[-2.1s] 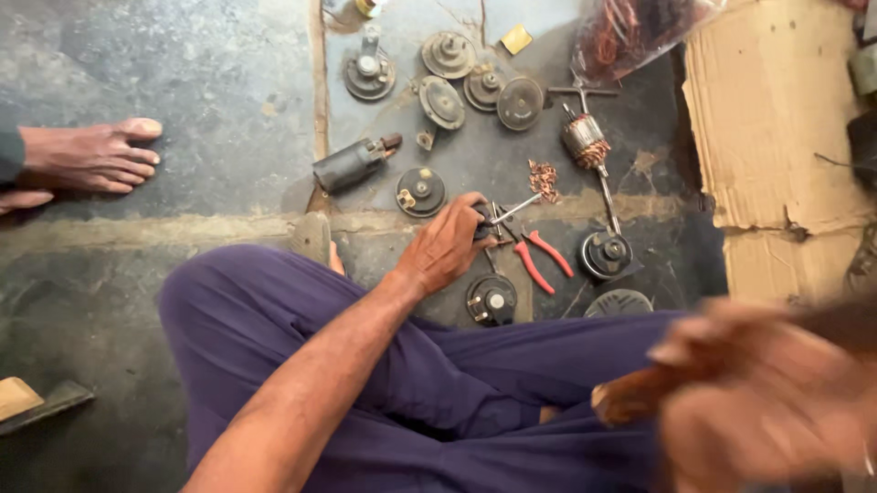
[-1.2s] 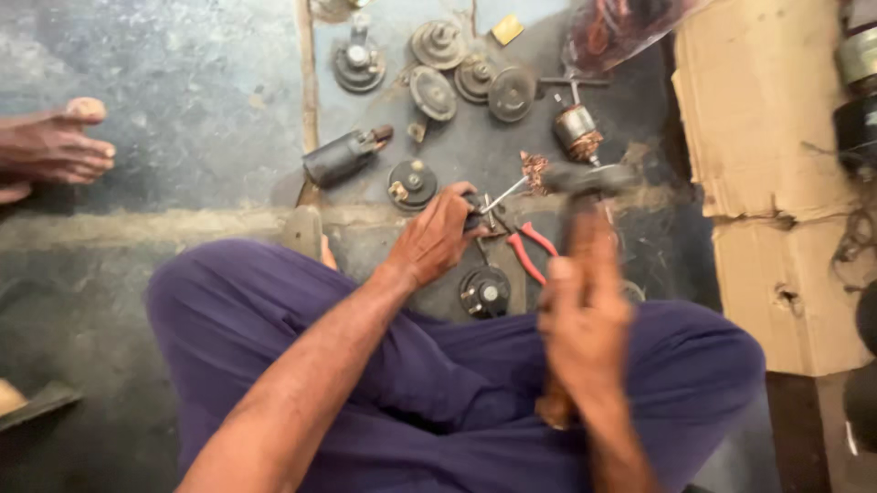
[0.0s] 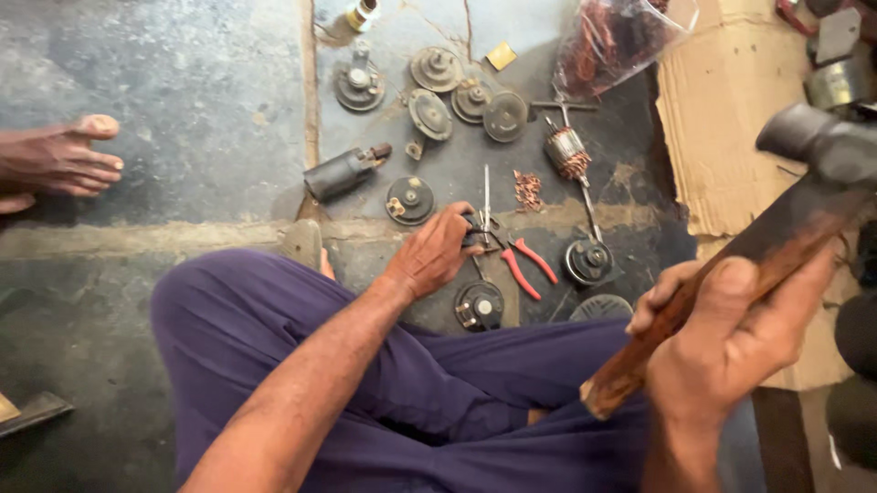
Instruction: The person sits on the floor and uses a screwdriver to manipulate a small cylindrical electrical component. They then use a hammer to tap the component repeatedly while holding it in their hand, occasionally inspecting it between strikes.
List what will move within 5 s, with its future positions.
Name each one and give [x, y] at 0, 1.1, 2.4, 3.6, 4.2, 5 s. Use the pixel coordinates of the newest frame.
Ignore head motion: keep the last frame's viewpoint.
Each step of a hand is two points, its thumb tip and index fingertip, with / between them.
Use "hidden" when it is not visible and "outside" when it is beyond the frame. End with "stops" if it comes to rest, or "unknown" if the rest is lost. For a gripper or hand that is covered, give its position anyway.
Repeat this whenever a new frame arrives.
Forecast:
ball-peen hammer with wooden handle: [747, 253] [578, 268] [567, 265] [589, 275] [600, 283] [579, 263]
red cylindrical electrical component with metal lever: [471, 233] [442, 213] [452, 211] [456, 224] [465, 228] [468, 232]
left hand: [480, 250]/[465, 223] [410, 185]/[451, 197] [418, 180]/[466, 193] [476, 236]/[459, 202] [479, 242]/[464, 208] [479, 246]/[463, 212]
right hand: [719, 267]/[786, 227] [559, 246]/[564, 250] [553, 243]/[554, 252] [557, 279]/[592, 242] [533, 273]/[552, 240] [550, 276]/[583, 227]

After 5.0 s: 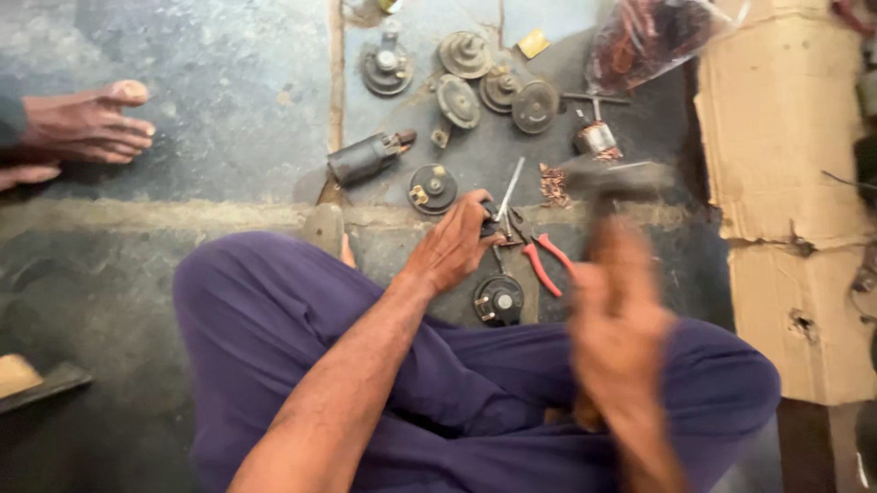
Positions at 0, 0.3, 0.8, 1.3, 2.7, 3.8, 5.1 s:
ball-peen hammer with wooden handle: [608, 260] [532, 282] [535, 288] [542, 300] [643, 292] [796, 402] [627, 249]
left hand: [500, 237]/[485, 202] [503, 237]/[486, 201] [502, 243]/[486, 206] [502, 248]/[488, 211] [504, 246]/[491, 206] [503, 250]/[493, 210] [451, 189]/[495, 204]
right hand: [577, 273]/[615, 223] [525, 270]/[549, 237] [524, 278]/[549, 241] [529, 285]/[547, 261] [607, 285]/[640, 241] [626, 299]/[647, 261] [640, 217]/[626, 223]

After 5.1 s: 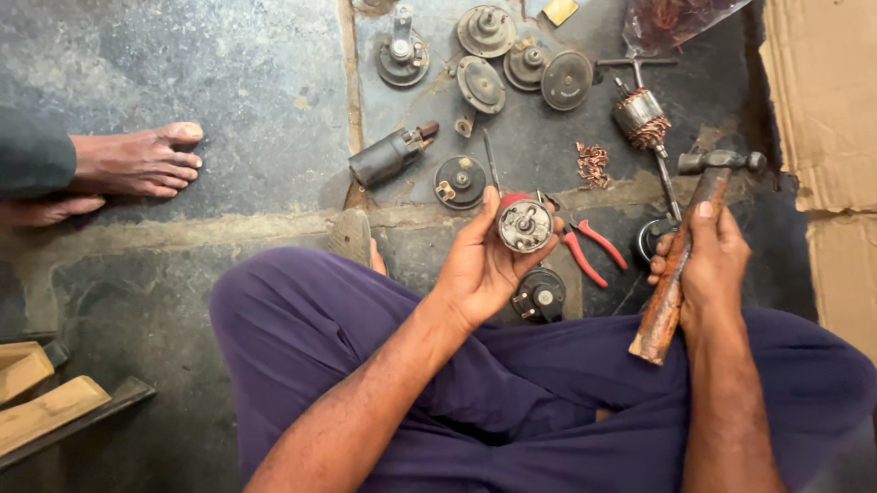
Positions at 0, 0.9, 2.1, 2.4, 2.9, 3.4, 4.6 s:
ball-peen hammer with wooden handle: [689, 240] [680, 236] [675, 239] [673, 238] [673, 239] [674, 240] [625, 222]
red cylindrical electrical component with metal lever: [522, 222] [529, 215] [509, 203] [498, 199] [489, 203] [485, 207] [521, 218]
left hand: [484, 190]/[534, 202] [486, 186]/[523, 192] [466, 176]/[523, 181] [455, 181]/[497, 183] [450, 187]/[480, 187] [452, 188]/[480, 193] [488, 190]/[520, 200]
right hand: [704, 202]/[687, 209] [693, 198]/[680, 201] [683, 199]/[671, 209] [680, 200]/[668, 212] [677, 200]/[667, 212] [678, 201]/[668, 213] [584, 233]/[605, 203]

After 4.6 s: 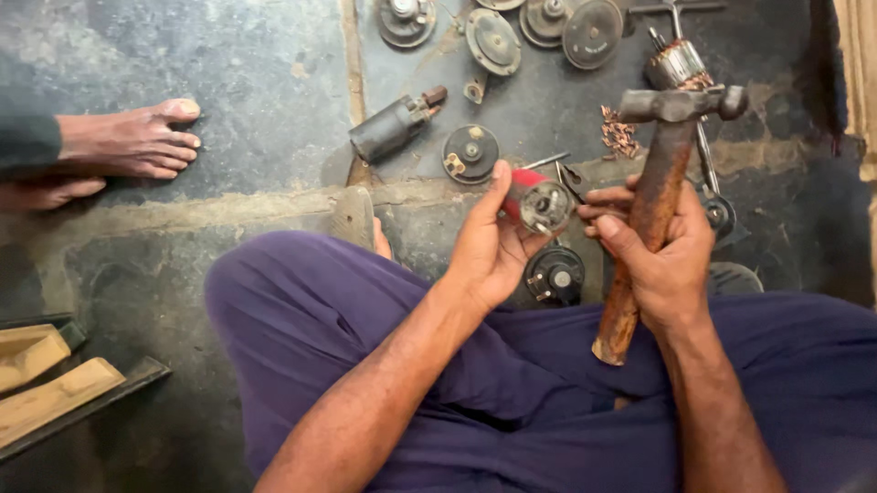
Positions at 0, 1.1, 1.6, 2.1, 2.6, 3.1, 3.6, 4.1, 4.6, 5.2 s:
ball-peen hammer with wooden handle: [654, 205] [641, 214] [635, 218] [660, 226] [719, 240] [592, 293] [641, 313] [591, 229] [615, 201] [550, 211]
red cylindrical electrical component with metal lever: [534, 200] [542, 212] [545, 217] [534, 200] [530, 214] [530, 217] [536, 216] [537, 215] [543, 218] [524, 216]
left hand: [497, 170]/[533, 179] [516, 179]/[522, 195] [518, 183]/[523, 200] [540, 177]/[513, 186] [561, 214]/[528, 190] [555, 228]/[531, 198] [555, 228]/[536, 194] [548, 229]/[535, 200] [551, 245]/[547, 192] [544, 224]/[529, 174]
right hand: [605, 218]/[630, 182] [578, 238]/[618, 194] [585, 236]/[617, 205] [615, 225]/[640, 193] [677, 228]/[698, 203] [575, 287]/[624, 225] [606, 298]/[654, 243] [555, 233]/[592, 208] [575, 210]/[609, 190] [552, 217]/[561, 188]

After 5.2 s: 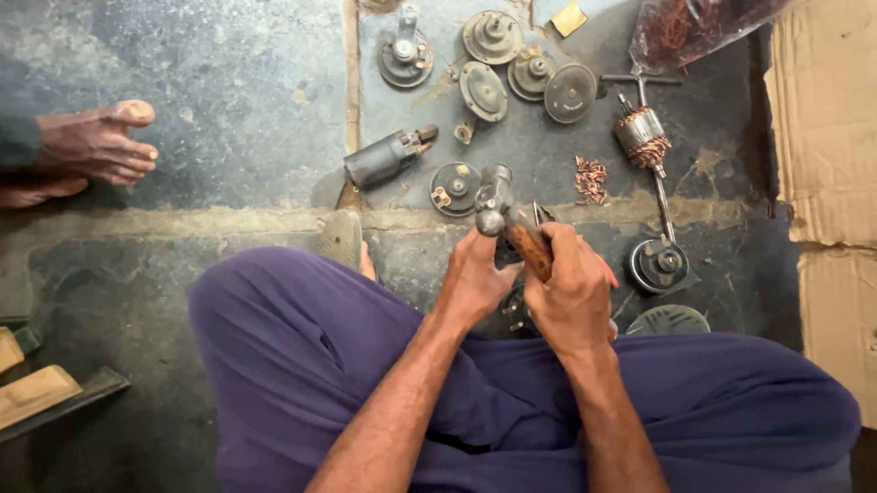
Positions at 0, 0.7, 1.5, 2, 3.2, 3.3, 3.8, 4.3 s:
ball-peen hammer with wooden handle: [532, 249] [538, 259] [656, 324] [819, 475] [555, 324] [559, 345] [554, 349] [563, 319]
red cylindrical electrical component with metal lever: [504, 252] [506, 252] [512, 244] [518, 240] [519, 252] [506, 259] [506, 247] [520, 249]
left hand: [522, 261]/[511, 214] [525, 263]/[515, 221] [536, 256]/[509, 232] [535, 257]/[514, 233] [539, 259]/[514, 237] stops
right hand: [532, 254]/[543, 229] [538, 258]/[545, 232] [601, 327]/[652, 300] [563, 329]/[599, 290] [533, 326]/[564, 290] [544, 318]/[574, 289] [534, 331]/[559, 289] [544, 314]/[575, 275]

